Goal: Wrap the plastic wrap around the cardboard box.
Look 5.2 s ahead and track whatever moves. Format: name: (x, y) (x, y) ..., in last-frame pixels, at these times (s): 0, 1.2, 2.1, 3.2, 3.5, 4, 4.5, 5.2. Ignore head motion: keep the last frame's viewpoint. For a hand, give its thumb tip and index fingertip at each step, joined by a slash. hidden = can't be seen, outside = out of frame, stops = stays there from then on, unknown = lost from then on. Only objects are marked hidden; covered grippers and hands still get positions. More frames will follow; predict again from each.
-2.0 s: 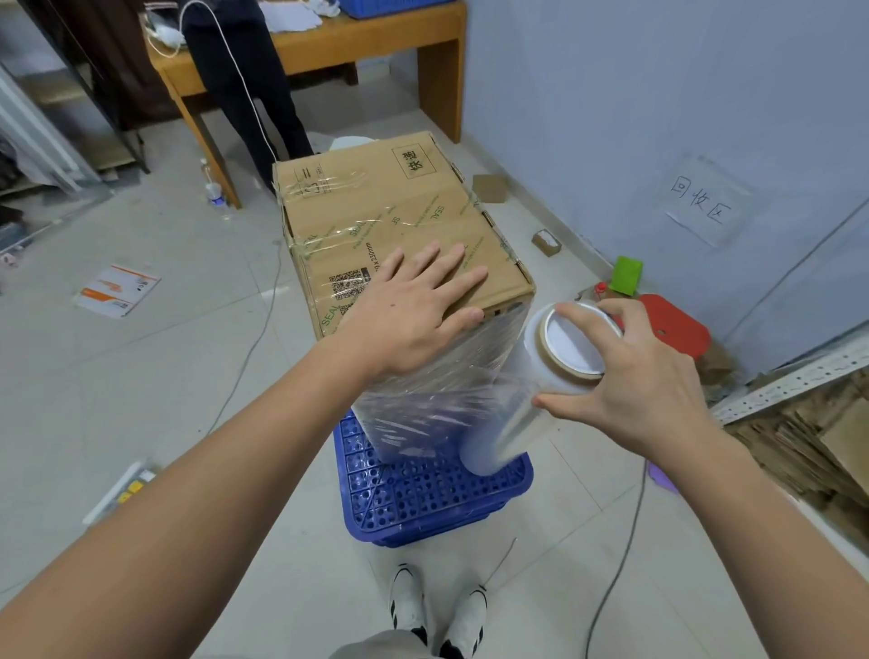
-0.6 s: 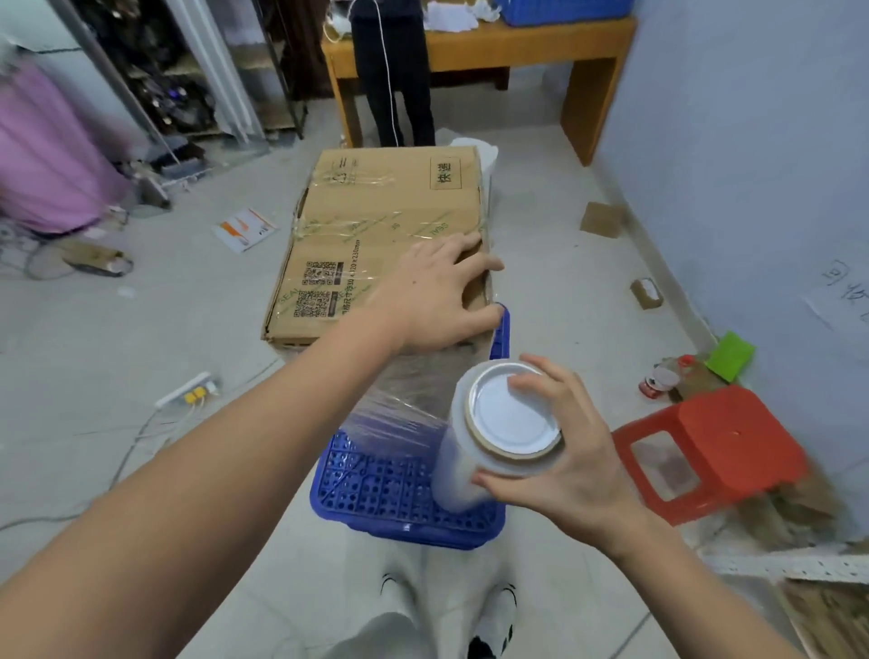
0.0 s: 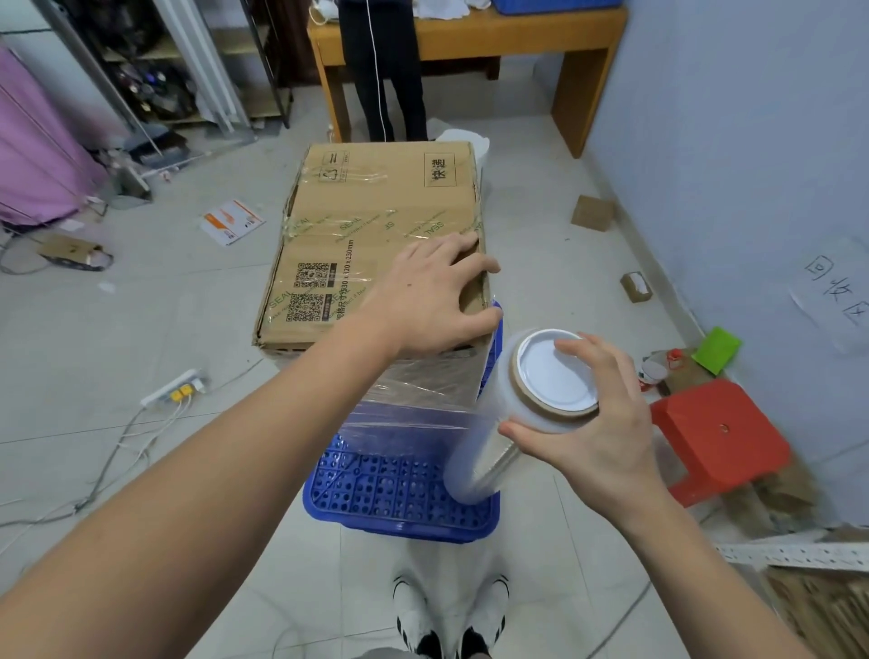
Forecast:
roll of clear plastic wrap: (519, 417) (508, 451) (514, 449) (538, 371) (548, 370) (579, 375) (576, 346) (554, 292)
left hand: (498, 307)/(495, 263) (498, 307)/(498, 277) (493, 307)/(490, 282) (512, 303)/(500, 285) (503, 291)/(504, 246) (496, 286)/(491, 250) (488, 276)/(470, 228) (505, 267)/(474, 225)
right hand: (506, 438)/(547, 354) (533, 493)/(511, 372) (520, 466)/(542, 354) (567, 382)/(559, 280) (570, 374)/(541, 282) (601, 375)/(546, 291) (569, 334)/(552, 265) (546, 283)/(537, 206)

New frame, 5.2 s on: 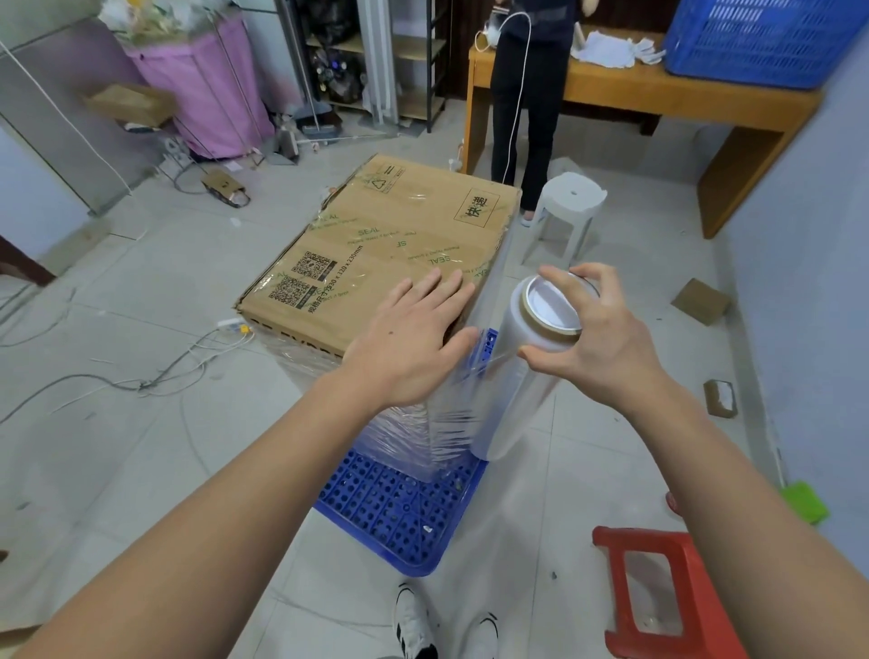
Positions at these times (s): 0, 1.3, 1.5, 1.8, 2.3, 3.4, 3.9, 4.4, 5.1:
roll of clear plastic wrap: (528, 364) (547, 352) (547, 343) (555, 333) (552, 316) (544, 309) (562, 294) (568, 292) (572, 274)
left hand: (475, 320)/(469, 270) (484, 280)/(484, 250) (485, 267)/(483, 252) (484, 267)/(484, 252) (483, 267)/(485, 249) (482, 265)/(486, 249) (493, 231)/(473, 224) (490, 231)/(467, 208) (490, 230)/(469, 207)
right hand: (524, 352)/(542, 272) (549, 350)/(523, 269) (546, 346)/(540, 276) (551, 333)/(560, 268) (539, 311)/(544, 238) (562, 311)/(532, 224) (579, 298)/(528, 225) (578, 301)/(530, 230) (570, 270)/(553, 209)

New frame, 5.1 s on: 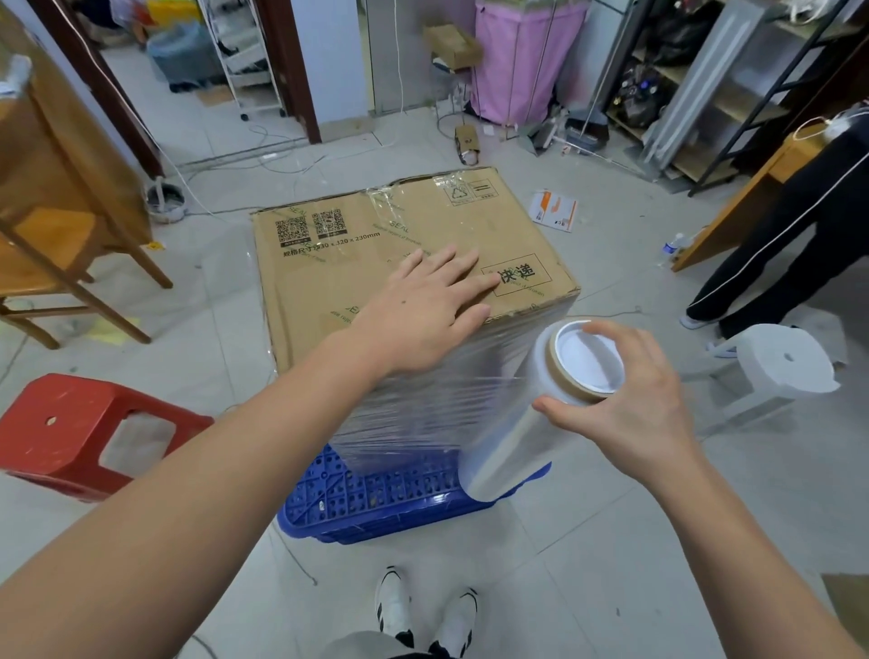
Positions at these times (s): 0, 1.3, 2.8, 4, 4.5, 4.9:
roll of clear plastic wrap: (538, 410) (573, 385) (630, 348) (616, 352) (632, 348) (637, 339)
left hand: (486, 300)/(499, 266) (562, 274)/(562, 242) (573, 269)/(563, 252) (576, 267)/(566, 252) (590, 261)/(561, 260) (576, 266)/(525, 216)
right hand: (540, 405)/(577, 330) (601, 402)/(577, 297) (628, 366)/(633, 274) (653, 366)/(617, 274) (665, 364)/(608, 280) (662, 348)/(613, 276)

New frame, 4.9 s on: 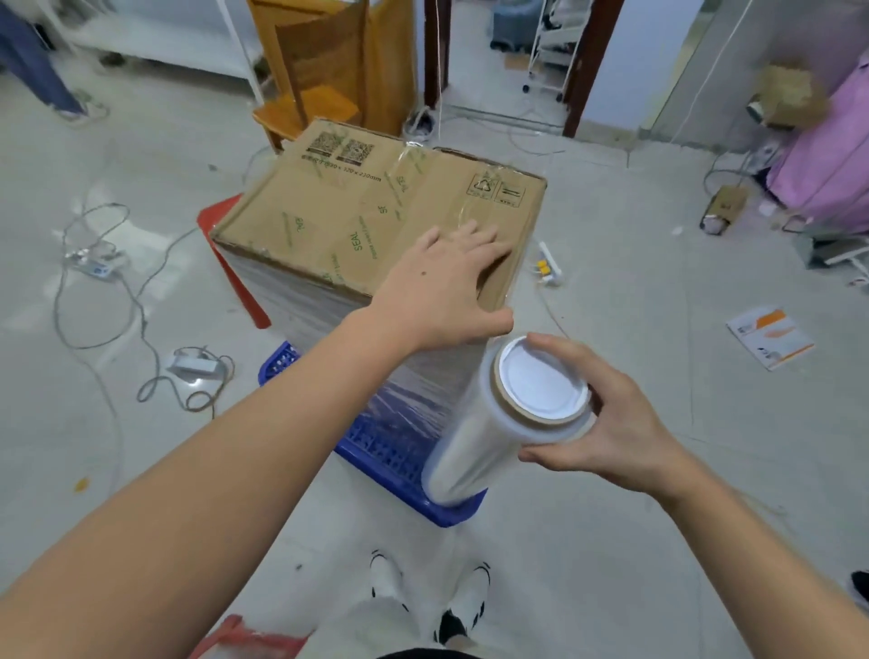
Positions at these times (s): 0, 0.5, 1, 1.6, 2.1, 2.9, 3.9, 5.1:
roll of clear plastic wrap: (500, 421) (521, 415) (539, 392) (535, 357) (532, 360) (578, 342) (589, 322) (576, 293)
left hand: (510, 309)/(507, 233) (508, 302)/(504, 230) (506, 304)/(506, 233) (507, 310)/(507, 239) (506, 303)/(519, 229) (524, 268)/(520, 217) (530, 257)/(522, 218) (532, 269)/(522, 218)
right hand: (523, 454)/(529, 342) (527, 442)/(560, 333) (536, 407)/(581, 306) (541, 364)/(577, 259) (582, 362)/(544, 262) (602, 346)/(562, 261) (592, 313)/(601, 225) (583, 282)/(562, 204)

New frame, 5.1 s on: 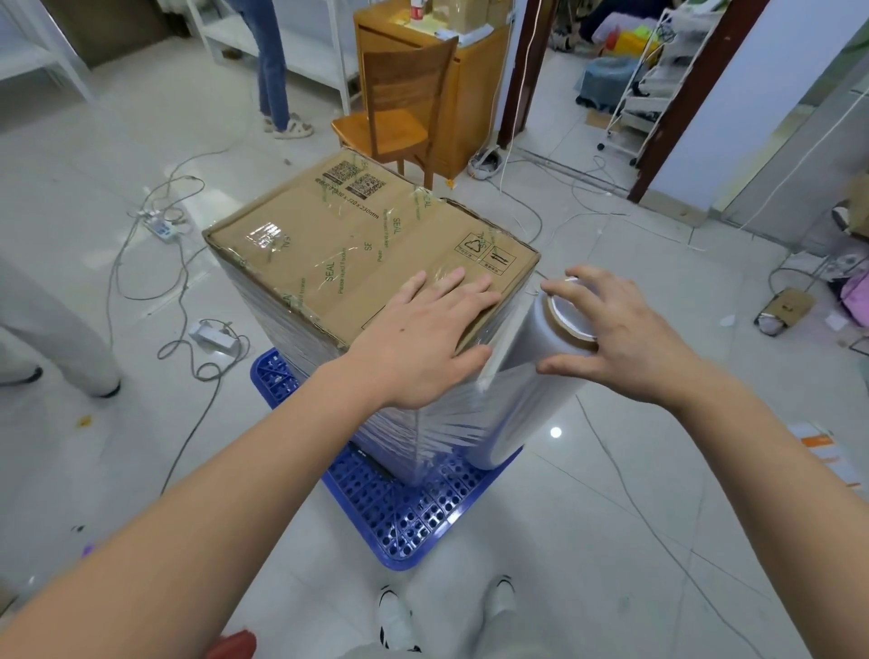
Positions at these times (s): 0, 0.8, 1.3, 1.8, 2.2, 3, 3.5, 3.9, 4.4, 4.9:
roll of clear plastic wrap: (535, 376) (575, 360) (576, 352) (592, 335) (575, 322) (584, 319) (606, 301) (603, 294) (589, 270) (548, 252)
left hand: (489, 341)/(497, 286) (517, 311)/(486, 258) (511, 287)/(494, 246) (514, 289)/(494, 246) (514, 287)/(494, 244) (518, 289)/(498, 239) (538, 229)/(477, 212) (534, 238)/(497, 211) stops
right hand: (541, 368)/(544, 281) (608, 381)/(549, 292) (601, 364)/(559, 278) (596, 341)/(584, 253) (580, 322)/(572, 237) (604, 329)/(561, 246) (628, 320)/(569, 252) (623, 311)/(570, 244) (601, 285)/(563, 213) (549, 252)/(513, 184)

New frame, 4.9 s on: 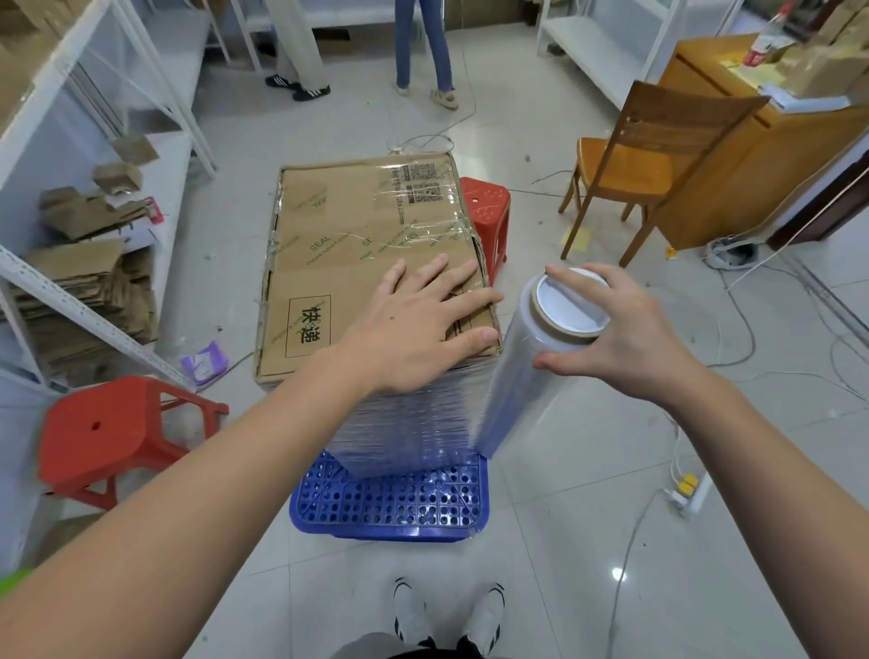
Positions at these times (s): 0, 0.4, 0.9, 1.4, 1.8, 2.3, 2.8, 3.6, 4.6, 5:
roll of clear plastic wrap: (538, 359) (534, 362) (553, 357) (573, 350) (562, 339) (559, 342) (573, 306) (549, 288) (567, 256) (545, 252)
left hand: (494, 325)/(500, 284) (496, 326)/(501, 283) (520, 315)/(500, 288) (500, 304)/(483, 245) (499, 301)/(481, 244) (499, 299)/(480, 244) (501, 300)/(483, 244) (503, 298)/(484, 243) (488, 245)/(461, 218) (500, 228)/(459, 215)
right hand: (538, 360)/(549, 265) (545, 360)/(547, 261) (574, 358)/(550, 264) (587, 356)/(522, 264) (562, 345)/(528, 267) (578, 346)/(529, 264) (583, 308)/(552, 227) (565, 293)/(524, 208) (581, 260)/(506, 212) (545, 254)/(495, 196)

